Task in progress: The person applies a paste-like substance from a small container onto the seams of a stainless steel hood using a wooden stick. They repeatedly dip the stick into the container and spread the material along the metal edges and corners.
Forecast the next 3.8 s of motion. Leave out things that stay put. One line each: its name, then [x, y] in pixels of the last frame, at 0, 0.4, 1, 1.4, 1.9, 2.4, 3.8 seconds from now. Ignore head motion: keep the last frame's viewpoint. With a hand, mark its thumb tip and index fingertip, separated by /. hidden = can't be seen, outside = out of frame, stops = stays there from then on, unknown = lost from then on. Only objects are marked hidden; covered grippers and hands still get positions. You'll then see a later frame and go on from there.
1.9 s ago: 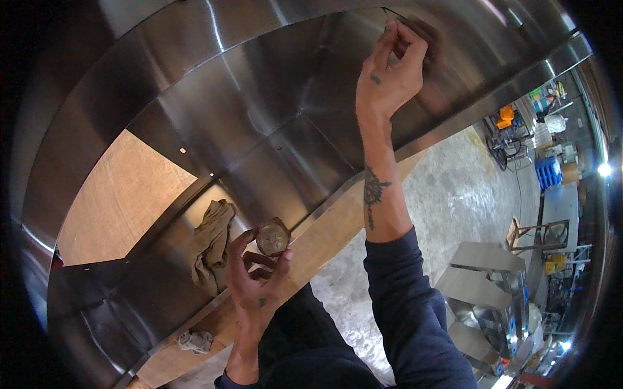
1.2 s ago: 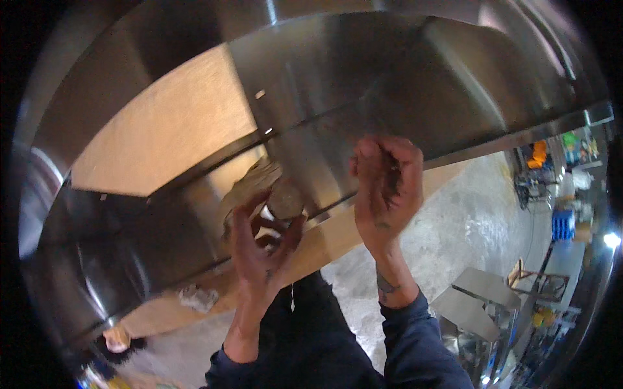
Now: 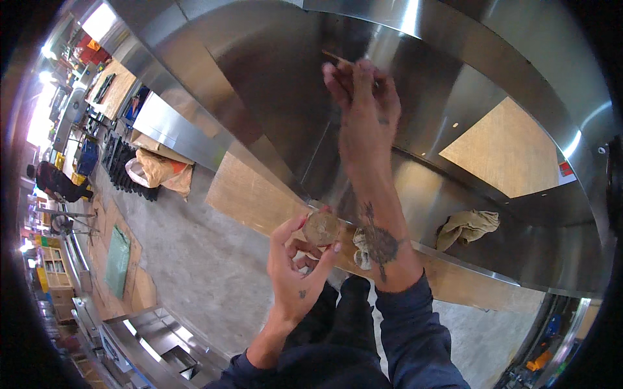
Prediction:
small red paste container: [321, 229] [321, 237] [320, 238] [320, 238] [331, 220] [337, 220] [314, 234]
thin wooden stick: [339, 59] [334, 30] [335, 22] [335, 22] [390, 187] [347, 223] hidden
left hand: [336, 248]/[302, 218] [333, 256]/[302, 229] [331, 257]/[302, 230] [332, 257]/[303, 231] [340, 242]/[313, 210] [339, 239]/[323, 212] [329, 251]/[298, 227]
right hand: [371, 61]/[357, 66] [350, 26]/[336, 30] [349, 20]/[338, 26] [348, 20]/[337, 25] [367, 173]/[371, 168] [352, 233]/[354, 221] [346, 15]/[342, 21]

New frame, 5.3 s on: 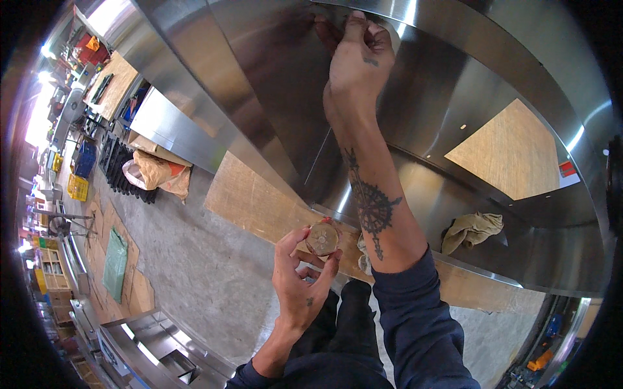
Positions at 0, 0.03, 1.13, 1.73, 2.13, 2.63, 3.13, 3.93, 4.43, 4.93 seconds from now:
small red paste container: [322, 238] [322, 237] [325, 233] [327, 230] [336, 225] [330, 231] [320, 239] [321, 240] [322, 241] [361, 254]
thin wooden stick: hidden hidden hidden hidden [348, 224] hidden hidden hidden [378, 28] [384, 262]
left hand: [336, 256]/[305, 231] [336, 256]/[305, 231] [338, 252]/[307, 225] [340, 251]/[309, 224] [342, 248]/[321, 217] [341, 250]/[312, 221] [334, 257]/[305, 232] [335, 258]/[306, 232] [336, 260]/[308, 235] [362, 276]/[348, 241]
right hand: [361, 9]/[349, 15] [360, 8]/[349, 15] [364, 10]/[350, 14] [391, 74]/[382, 80] [357, 235]/[360, 223] [405, 114]/[392, 117] [357, 15]/[350, 17] [360, 9]/[349, 14] [364, 15]/[356, 17] [395, 267]/[402, 259]

